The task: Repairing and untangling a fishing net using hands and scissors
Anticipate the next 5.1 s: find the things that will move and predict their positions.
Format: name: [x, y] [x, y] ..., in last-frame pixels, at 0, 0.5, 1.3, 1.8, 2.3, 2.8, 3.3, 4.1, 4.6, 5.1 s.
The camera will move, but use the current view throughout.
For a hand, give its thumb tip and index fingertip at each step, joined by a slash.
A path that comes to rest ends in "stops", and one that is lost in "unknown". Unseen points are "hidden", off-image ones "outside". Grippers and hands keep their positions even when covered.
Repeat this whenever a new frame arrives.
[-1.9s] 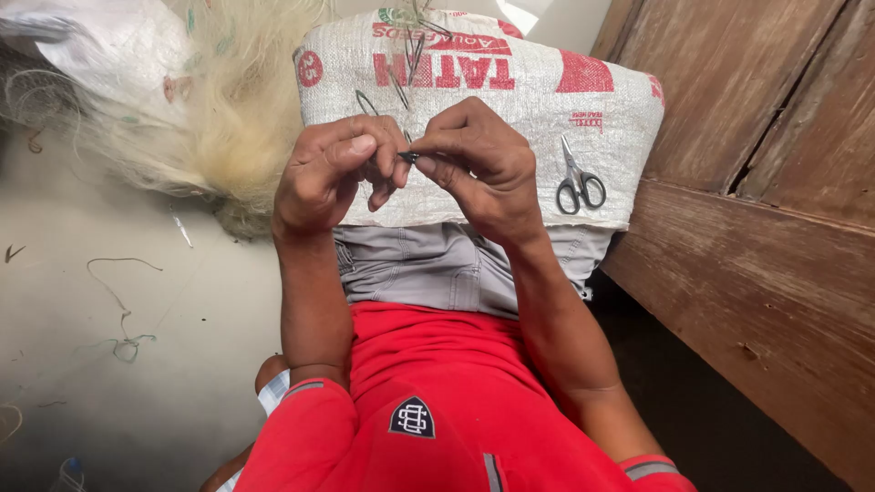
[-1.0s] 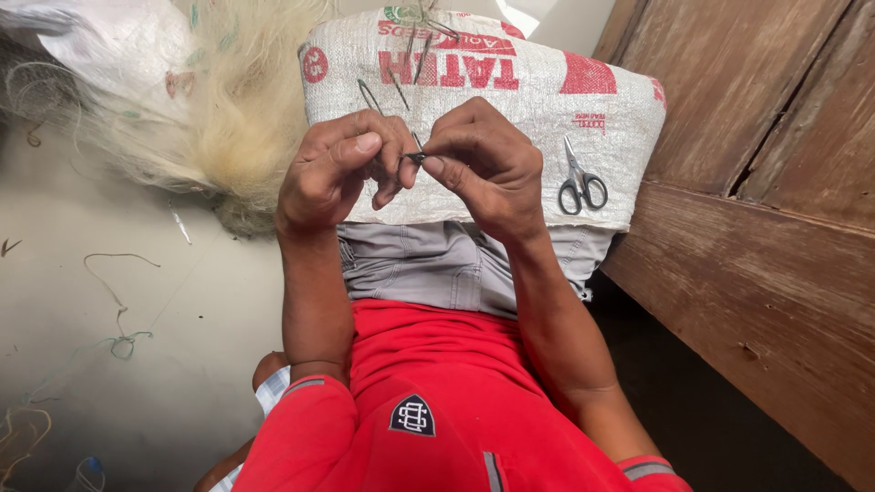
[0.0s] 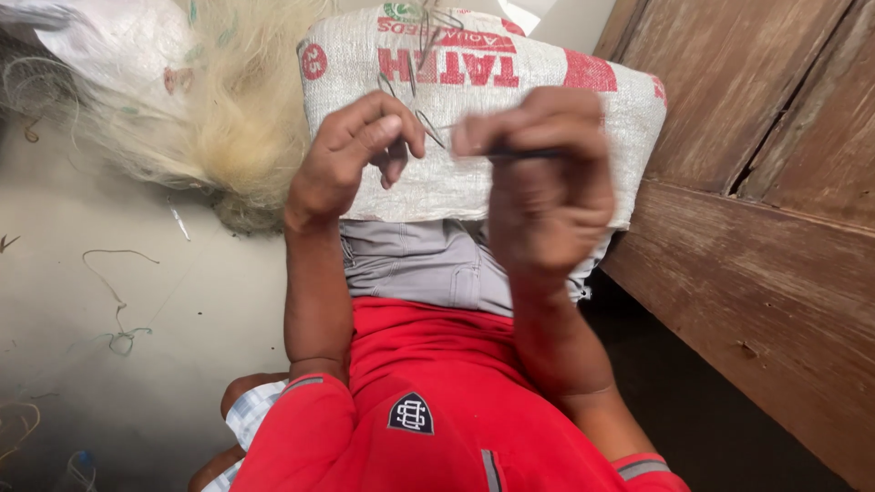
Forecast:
black netting needle: [520, 153] [483, 143] [469, 237] [456, 214] [410, 208] [398, 213] [411, 224] [494, 141] [511, 181] [467, 314]
fishing net edge strung with metal rings: [410, 75] [400, 68] [408, 66] [392, 64] [379, 56] [378, 52] [391, 60] [331, 15] [381, 47] [390, 49]
left hand: [395, 128]/[411, 135] [367, 123]/[364, 139] [401, 116]/[387, 145] [356, 103]/[358, 119] [351, 106]/[357, 102] [355, 106]/[357, 118] [403, 140]/[381, 133] [310, 94]/[307, 96] [346, 101]/[358, 104] [371, 109]/[374, 108]
right hand: [521, 154]/[521, 137] [456, 161]/[455, 166] [443, 232]/[427, 236] [429, 214]/[417, 210] [384, 202]/[371, 193] [376, 200]/[360, 193] [392, 212]/[377, 205] [491, 149]/[476, 132] [509, 187]/[493, 173] [464, 319]/[445, 313]

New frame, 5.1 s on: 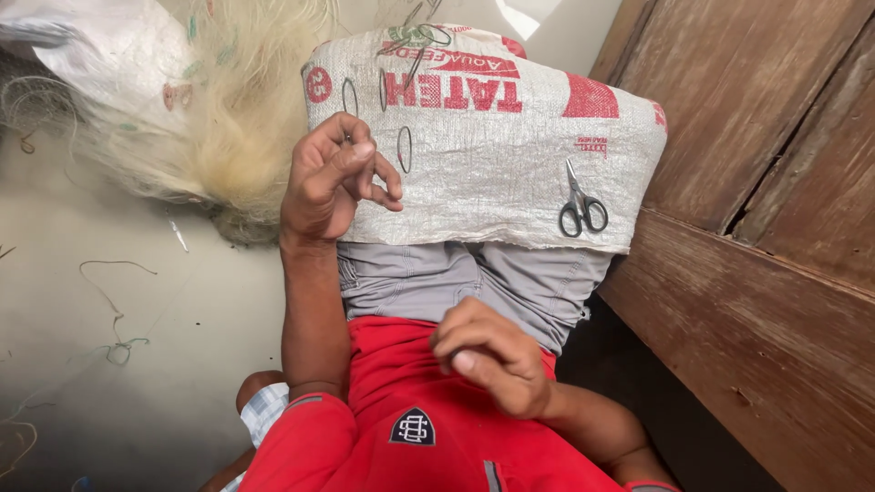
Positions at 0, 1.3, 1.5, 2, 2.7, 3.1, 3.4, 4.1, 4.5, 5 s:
black netting needle: [462, 355] [488, 185] [486, 187] [468, 168] [512, 173] [418, 155] [396, 176] [298, 406] [416, 241] [406, 214]
fishing net edge strung with metal rings: [384, 90] [373, 74] [377, 89] [364, 83] [362, 93] [359, 107] stops
thin metal ring: hidden [438, 182] [437, 184] [398, 163] [401, 157] [405, 182] [406, 190] [406, 174] stops
left hand: [365, 149]/[368, 146] [386, 157]/[398, 145] [392, 161]/[397, 151] [364, 154]/[367, 153] [348, 149]/[360, 152] [361, 179]/[362, 175] [365, 184]/[372, 177] [362, 176]/[362, 173] [366, 176]/[368, 178] [370, 178]/[375, 177]
right hand: [459, 360]/[441, 356] [472, 172]/[473, 165] [472, 174]/[472, 166] [454, 153]/[447, 143] [504, 184]/[510, 159] [410, 159]/[398, 163] [410, 172]/[398, 170] [296, 392]/[296, 389] [423, 235]/[421, 218] [407, 211]/[397, 178]

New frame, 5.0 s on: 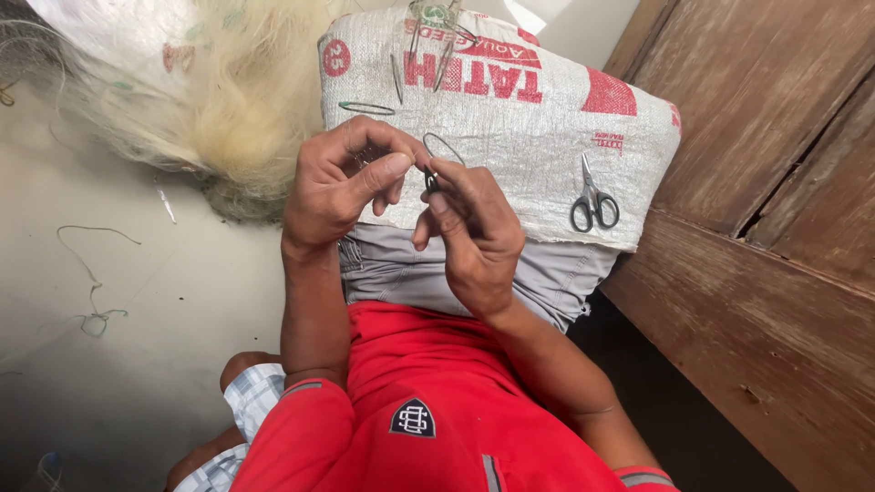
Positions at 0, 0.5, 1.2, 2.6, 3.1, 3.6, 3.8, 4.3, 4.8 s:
black netting needle: [437, 195] [436, 196] [438, 192] [460, 155] [458, 151] [479, 192] [480, 191] [491, 219] [456, 243]
thin metal ring: [443, 150] [433, 149] [439, 150] [413, 161] [404, 162] [399, 165] [393, 166] [397, 166] [399, 168]
left hand: [403, 157]/[407, 156] [401, 155]/[405, 154] [405, 156]/[409, 156] [399, 149]/[396, 151] [375, 154]/[380, 144] [372, 158]/[377, 145] [371, 157]/[373, 145] [383, 154]/[379, 152] [393, 163]/[385, 161]
right hand: [438, 193]/[433, 159] [436, 196]/[428, 154] [439, 192]/[426, 156] [452, 157]/[447, 132] [443, 163]/[440, 133] [456, 200]/[446, 195] [453, 196]/[448, 189] [459, 216]/[444, 219] [431, 240]/[418, 243]

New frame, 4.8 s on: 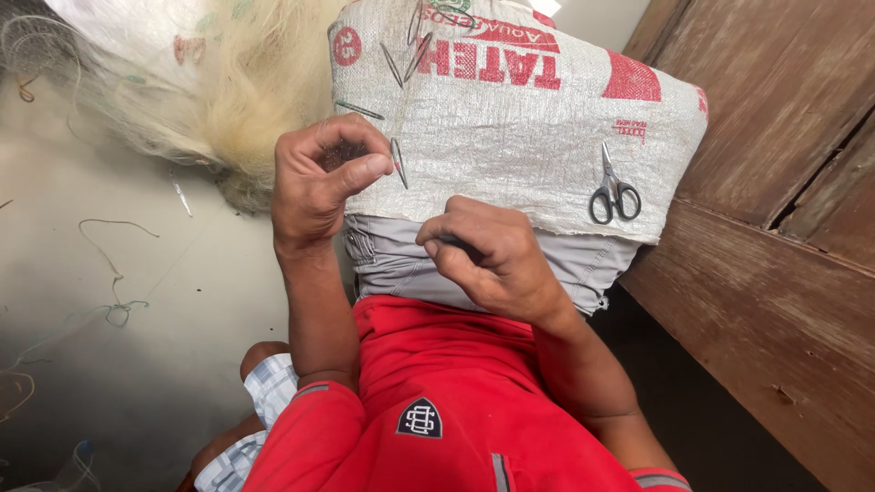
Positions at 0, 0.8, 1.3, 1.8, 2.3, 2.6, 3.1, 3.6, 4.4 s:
black netting needle: [458, 245] [451, 264] [438, 268] [493, 230] [536, 195] [539, 187] [481, 244] [470, 250] [461, 245]
fishing net edge strung with metal rings: [395, 67] [395, 79] [388, 85] [387, 69] [395, 61] [391, 43] [402, 55] [406, 60] [413, 54]
thin metal ring: [399, 164] [399, 170] [397, 178] [412, 162] [431, 149] [409, 159] [429, 152] [430, 161] [417, 152]
left hand: [392, 159]/[385, 157] [398, 175]/[391, 169] [397, 182]/[389, 179] [375, 142]/[378, 148] [374, 128]/[381, 131] [358, 123]/[369, 127] [372, 127]/[380, 130] [365, 137]/[368, 142] [404, 142]/[407, 129]
right hand: [431, 242]/[418, 244] [423, 255]/[412, 269] [417, 255]/[402, 273] [463, 234]/[453, 243] [507, 201]/[498, 205] [510, 201]/[498, 200] [446, 242]/[433, 238] [445, 238]/[432, 246] [429, 235]/[419, 239]

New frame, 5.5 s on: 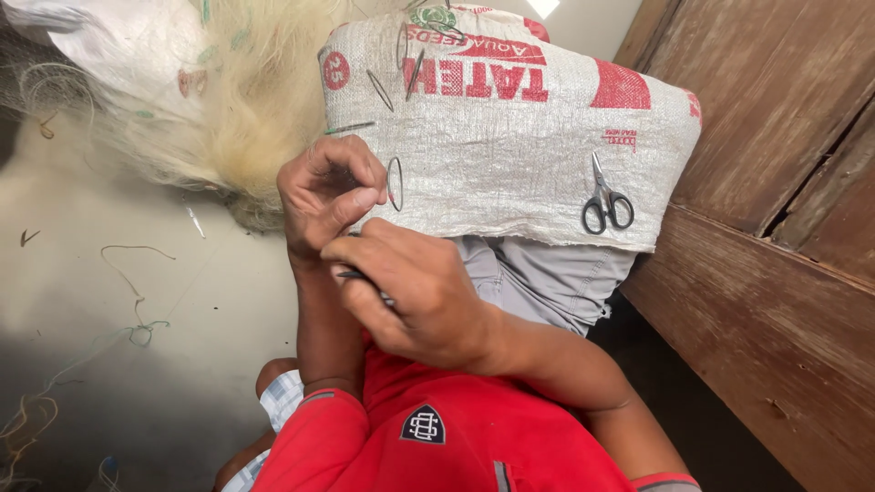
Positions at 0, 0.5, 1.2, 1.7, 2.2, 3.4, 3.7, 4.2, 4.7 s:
black netting needle: [364, 280] [426, 184] [406, 168] [400, 167] [381, 153] [415, 168] [415, 169] [422, 172] [434, 175]
fishing net edge strung with metal rings: [387, 87] [377, 75] [379, 78] [381, 82] [392, 83] [391, 82] [391, 84] [395, 82] [413, 85]
thin metal ring: [395, 183] [381, 165] [386, 166] [394, 170] [416, 173] [402, 176] [402, 179] [408, 182] [415, 181]
left hand: [378, 193]/[366, 183] [345, 155]/[351, 148] [354, 151]/[361, 156] [371, 162]/[377, 162] [385, 164]/[391, 160] [374, 166]/[379, 167] [376, 168]/[380, 169] [375, 168]/[379, 168] [409, 168]/[411, 167]
right hand: [336, 266]/[317, 249] [412, 198]/[401, 144] [411, 169]/[399, 154] [411, 167]/[399, 159] [368, 160]/[357, 130] [417, 166]/[405, 160] [418, 171]/[406, 161] [421, 172]/[410, 161] [426, 165]/[434, 121]

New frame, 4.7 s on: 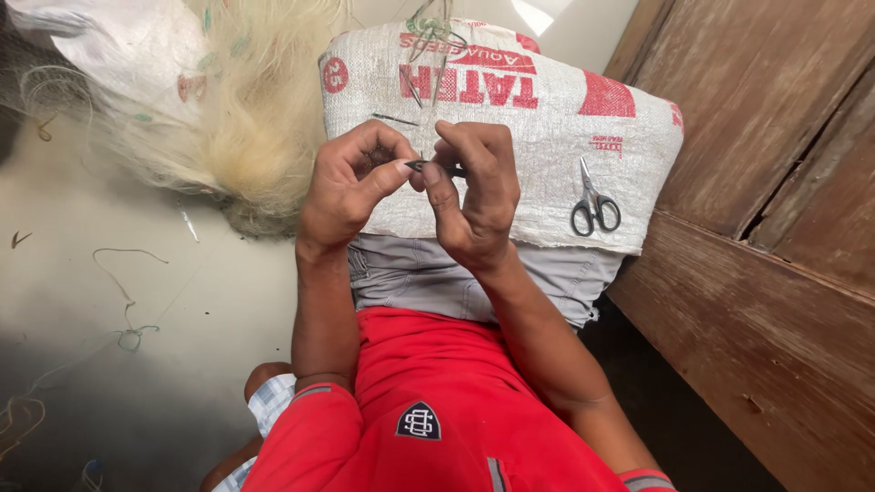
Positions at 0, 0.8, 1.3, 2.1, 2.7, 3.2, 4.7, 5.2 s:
black netting needle: [437, 169] [502, 155] [454, 176] [465, 210] [505, 210] [504, 222] [511, 203] [444, 135]
fishing net edge strung with metal rings: [418, 86] [400, 79] [405, 89] [396, 95] [401, 103] [399, 104] [393, 80] [401, 77]
thin metal ring: [418, 178] [413, 167] [414, 180] [393, 189] [404, 194] [397, 194] [416, 176] [422, 171]
left hand: [413, 165]/[414, 164] [381, 140]/[393, 147] [402, 159]/[404, 155] [385, 189]/[385, 186] [384, 192]/[385, 192] [385, 193]/[385, 193] [382, 169]/[385, 165] [390, 166]/[395, 168]
right hand: [430, 161]/[440, 118] [491, 145]/[477, 129] [418, 187]/[422, 175] [428, 213]/[425, 214] [465, 217]/[458, 217] [473, 230]/[463, 230] [529, 190]/[509, 176] [492, 186]/[484, 183]

